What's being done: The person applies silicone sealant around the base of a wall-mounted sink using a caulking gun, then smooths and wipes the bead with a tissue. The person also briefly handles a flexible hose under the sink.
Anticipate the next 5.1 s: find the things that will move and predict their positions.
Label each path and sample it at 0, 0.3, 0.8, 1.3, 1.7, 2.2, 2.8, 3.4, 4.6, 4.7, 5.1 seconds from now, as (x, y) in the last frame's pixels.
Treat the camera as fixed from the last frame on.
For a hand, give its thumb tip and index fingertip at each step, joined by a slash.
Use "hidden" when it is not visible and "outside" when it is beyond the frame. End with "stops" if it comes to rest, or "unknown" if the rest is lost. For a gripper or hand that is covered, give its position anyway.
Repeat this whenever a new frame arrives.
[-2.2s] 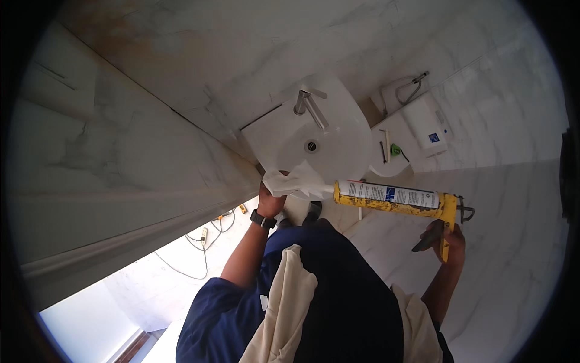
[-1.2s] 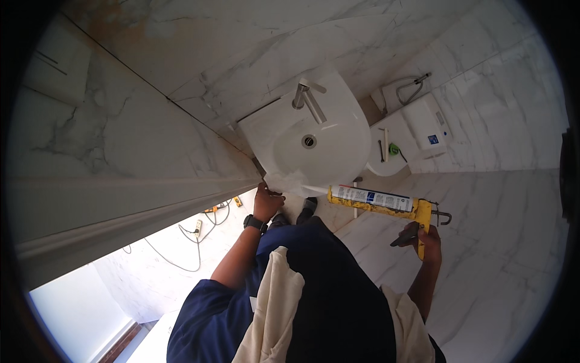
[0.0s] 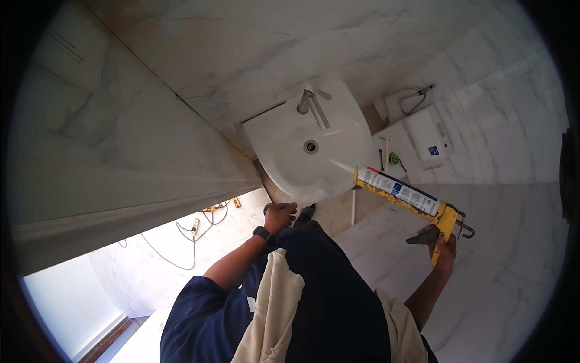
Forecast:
yellow caulking gun with sealant tube: (405, 194) (362, 174) (321, 175) (282, 184) (272, 189) (266, 189) (265, 186) stops
left hand: (295, 204)/(293, 209) (298, 194)/(297, 199) (287, 188)/(292, 199) (262, 173)/(276, 176) (254, 172)/(272, 167) (258, 174)/(275, 174) stops
right hand: (441, 239)/(432, 224) (395, 233)/(390, 210) (346, 227)/(346, 210) (332, 214)/(319, 200) (309, 212)/(304, 204) (295, 212)/(291, 204) (291, 211)/(291, 207) (289, 210)/(291, 204) stops

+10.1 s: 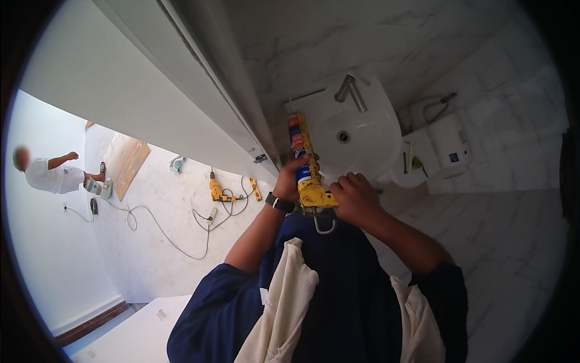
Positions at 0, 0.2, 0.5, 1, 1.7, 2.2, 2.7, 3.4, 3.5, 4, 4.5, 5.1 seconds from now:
yellow caulking gun with sealant tube: (304, 162) (322, 161) (336, 143) (342, 88) (333, 79) (338, 84) (338, 90) (335, 85) (335, 86) (338, 90) (341, 105) (339, 115)
left hand: (303, 154)/(314, 154) (300, 144)/(313, 141) (295, 119)/(311, 116) (299, 102)/(308, 95) (296, 98)/(304, 90) (295, 99)/(304, 93) (297, 99)/(304, 94) (296, 99)/(302, 90) (296, 99)/(302, 89) (296, 100)/(302, 90) (298, 104)/(307, 98) (298, 102)/(309, 104)
right hand: (338, 201)/(337, 192) (358, 205)/(354, 184) (381, 179)/(379, 154) (380, 96)/(379, 84) (369, 85)/(368, 74) (373, 93)/(374, 85) (374, 101)/(378, 95) (368, 93)/(375, 84) (368, 93)/(375, 85) (371, 100)/(379, 93) (376, 121)/(385, 117) (377, 135)/(382, 130)

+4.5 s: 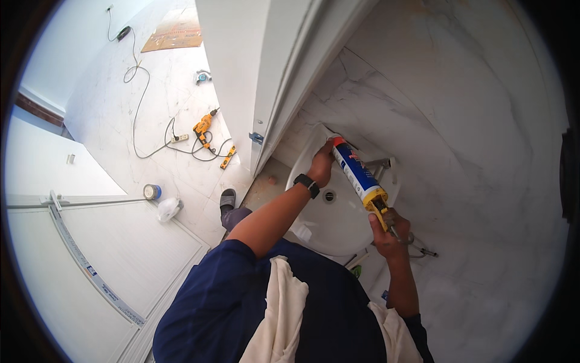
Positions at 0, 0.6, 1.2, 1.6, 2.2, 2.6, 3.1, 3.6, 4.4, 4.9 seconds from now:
yellow caulking gun with sealant tube: (359, 175) (348, 180) (349, 181) (350, 182) (354, 183) (353, 184) (352, 185) (350, 187) stops
left hand: (331, 138)/(341, 141) (331, 137)/(336, 148) (332, 138)/(336, 147) (332, 139)/(337, 148) (337, 140)/(342, 150) (338, 141)/(343, 152) (338, 141)/(342, 152) (341, 143)/(343, 154) (343, 145)/(346, 156) (347, 147)/(348, 158)
right hand: (370, 216)/(379, 220) (359, 225)/(365, 226) (356, 229)/(365, 227) (361, 229)/(369, 228) (364, 228)/(369, 229) (362, 230)/(366, 229) (357, 231)/(364, 232) (353, 233)/(360, 235) (344, 234)/(352, 239) (341, 234)/(349, 240)

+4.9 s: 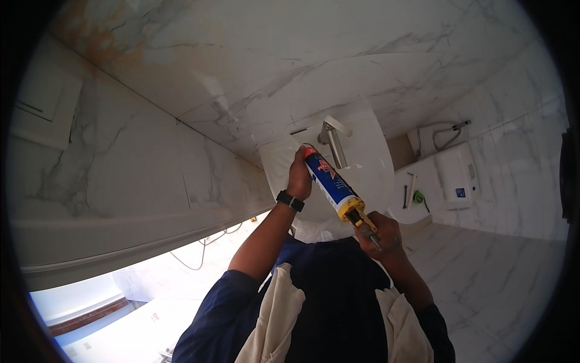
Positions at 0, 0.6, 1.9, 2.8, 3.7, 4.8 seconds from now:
yellow caulking gun with sealant tube: (333, 183) (331, 184) (326, 191) (322, 190) stops
left hand: (302, 146)/(313, 150) (304, 148)/(317, 152) (317, 150)/(325, 159) (315, 151)/(319, 157) (314, 153)/(316, 158) (310, 153)/(314, 159)
right hand: (355, 228)/(366, 226) (347, 233)/(354, 223) (312, 235)/(318, 234) (306, 231)/(309, 233) (295, 237)/(304, 226) (304, 231)/(308, 232)

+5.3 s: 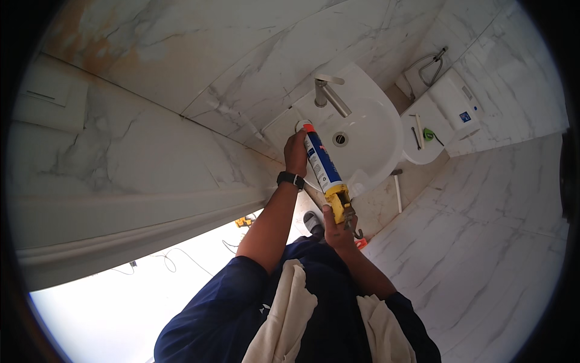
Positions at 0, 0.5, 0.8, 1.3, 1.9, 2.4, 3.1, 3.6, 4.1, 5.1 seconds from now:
yellow caulking gun with sealant tube: (323, 164) (322, 164) (322, 165) (322, 166) (414, 200) (490, 208) (440, 128) (430, 122) stops
left hand: (301, 130)/(308, 135) (300, 130)/(309, 136) (299, 132)/(307, 137) (296, 135)/(304, 140) (374, 144)/(385, 153) (445, 116)/(462, 132) (424, 148)/(421, 149) (408, 177)/(403, 187) (327, 238)/(335, 232) (382, 269)/(385, 270)
right hand: (324, 212)/(328, 207) (326, 211)/(332, 207) (325, 211)/(333, 207) (327, 213)/(332, 208) (460, 260)/(434, 226) (512, 259)/(482, 231) (434, 145)/(441, 140) (431, 137)/(435, 130) (432, 156)/(435, 157) (421, 148)/(425, 145)

